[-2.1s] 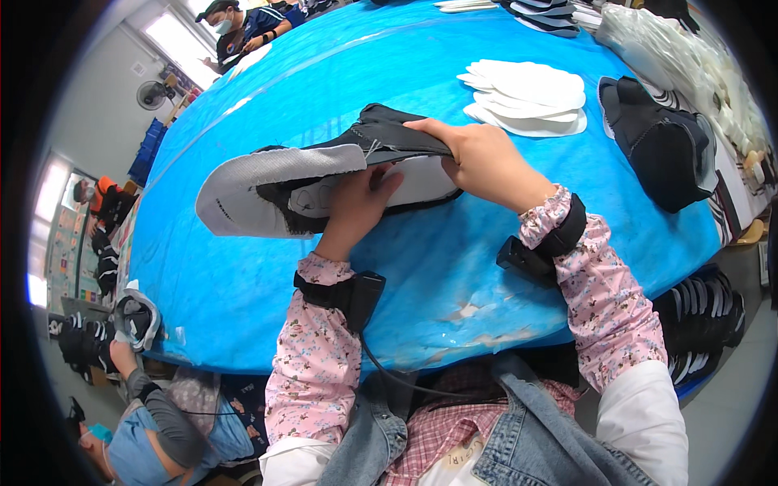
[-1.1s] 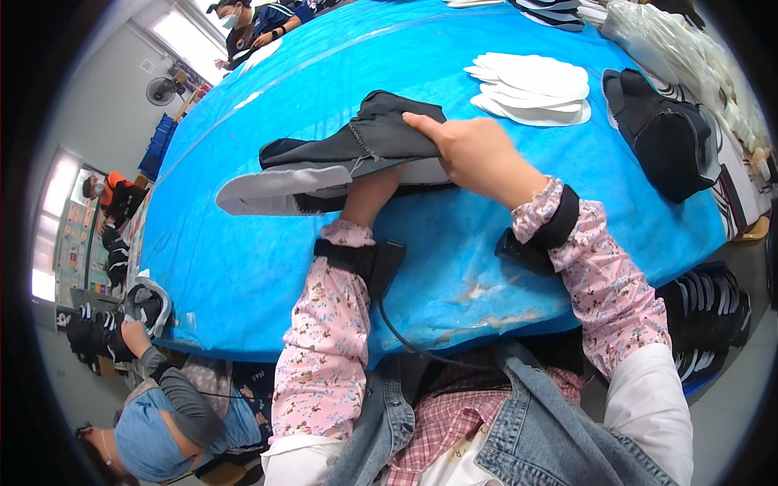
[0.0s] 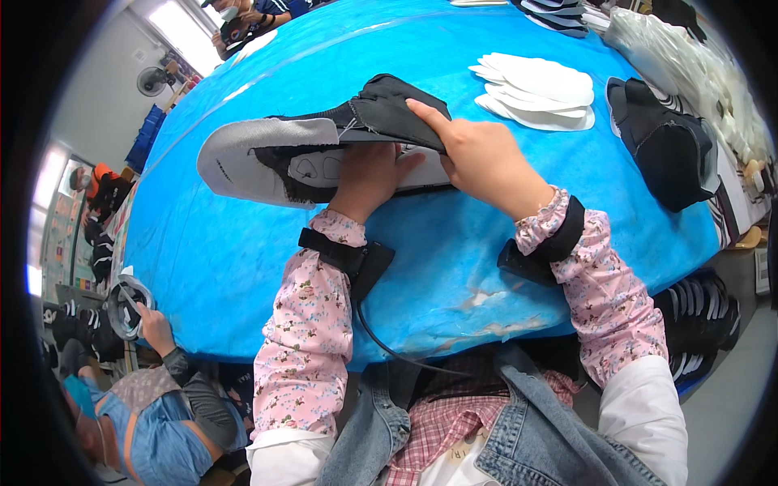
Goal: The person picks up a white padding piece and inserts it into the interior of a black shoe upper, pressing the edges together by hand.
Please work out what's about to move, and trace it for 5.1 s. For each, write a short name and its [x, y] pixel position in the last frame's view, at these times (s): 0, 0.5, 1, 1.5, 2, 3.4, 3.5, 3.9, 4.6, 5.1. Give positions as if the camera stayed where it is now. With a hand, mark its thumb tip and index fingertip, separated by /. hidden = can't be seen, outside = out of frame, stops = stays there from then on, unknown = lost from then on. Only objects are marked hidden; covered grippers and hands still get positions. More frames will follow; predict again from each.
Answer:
black shoe upper with grey lining: [340, 136] [342, 134] [334, 128] [383, 75] [448, 205] [451, 229] [454, 236] [464, 213] [465, 241] [451, 286]
left hand: [419, 159]/[395, 149] [399, 145]/[409, 158] [428, 159]/[420, 156] [426, 164]/[427, 154] [446, 65]/[436, 107] [342, 15]/[404, 142] [349, 12]/[423, 131] [480, 48]/[425, 106] [515, 148]/[419, 154] [410, 56]/[452, 183]
right hand: [452, 150]/[415, 101] [460, 153]/[424, 100] [461, 145]/[438, 95] [477, 100]/[487, 81] [451, 60]/[467, 108] outside/[501, 126] outside/[510, 131] outside/[545, 92] outside/[558, 98] [596, 31]/[520, 130]

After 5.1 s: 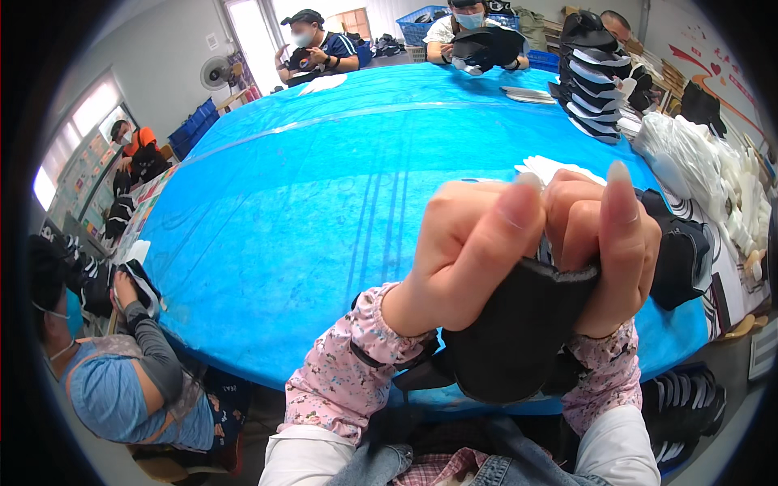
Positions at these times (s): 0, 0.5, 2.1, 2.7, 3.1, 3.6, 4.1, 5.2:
black shoe upper with grey lining: [517, 328] [521, 346] [517, 341] [517, 343] [517, 341] [517, 341] [515, 338] [511, 347]
left hand: [536, 197]/[523, 268] [549, 242]/[516, 292] [564, 224]/[499, 290] [558, 220]/[496, 288] unknown
right hand: [623, 197]/[567, 242] [613, 235]/[582, 284] [625, 217]/[583, 273] [623, 213]/[582, 270] [627, 208]/[582, 266] [623, 211]/[578, 264] [617, 198]/[578, 258] [586, 196]/[557, 233]

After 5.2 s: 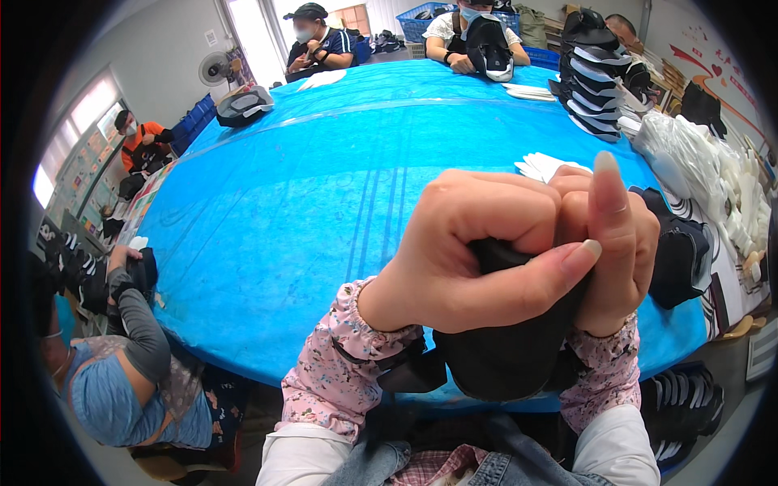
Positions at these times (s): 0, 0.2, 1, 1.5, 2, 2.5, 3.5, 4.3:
black shoe upper with grey lining: [511, 346] [508, 346] [558, 280] [557, 292] [553, 310] [541, 297] [528, 281] [546, 289]
left hand: [573, 264]/[487, 264] [573, 261]/[488, 263] [571, 210]/[577, 166] [569, 211]/[556, 197] [591, 242]/[567, 231] [542, 177]/[521, 231] [411, 116]/[467, 237] [441, 109]/[476, 233]
right hand: [589, 193]/[558, 230] [583, 194]/[550, 228] [641, 113]/[620, 191] [616, 124]/[608, 200] [633, 141]/[602, 216] [591, 141]/[571, 213] [639, 125]/[577, 212] [703, 151]/[650, 232]

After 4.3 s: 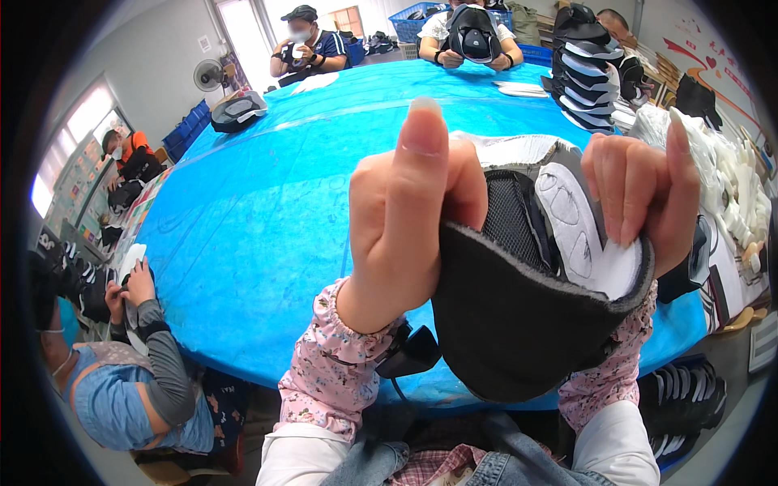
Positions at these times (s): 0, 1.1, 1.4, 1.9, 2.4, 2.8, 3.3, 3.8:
black shoe upper with grey lining: [529, 286] [513, 271] [514, 332] [506, 295] [507, 320] stops
left hand: [411, 111]/[457, 231] [420, 114]/[456, 211] [460, 138]/[495, 249] [342, 119]/[430, 217] unknown
right hand: [690, 139]/[639, 224] [638, 146]/[571, 226] [606, 191]/[540, 278] [662, 145]/[594, 245] [614, 146]/[576, 261] stops

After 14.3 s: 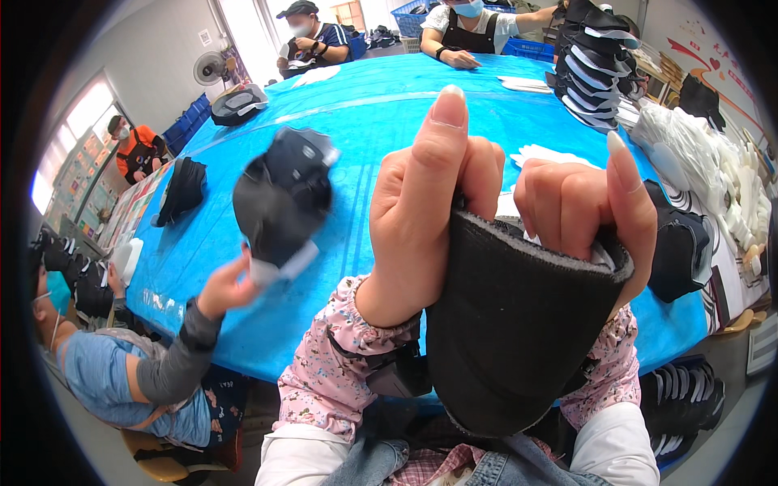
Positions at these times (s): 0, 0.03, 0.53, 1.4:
black shoe upper with grey lining: [513, 318] [513, 319] [526, 273] [529, 304]
left hand: [422, 99]/[468, 221] [421, 100]/[467, 222] [461, 94]/[473, 206] [503, 144]/[473, 198]
right hand: [633, 146]/[591, 254] [633, 145]/[591, 254] [636, 152]/[591, 226] [553, 283]/[562, 265]

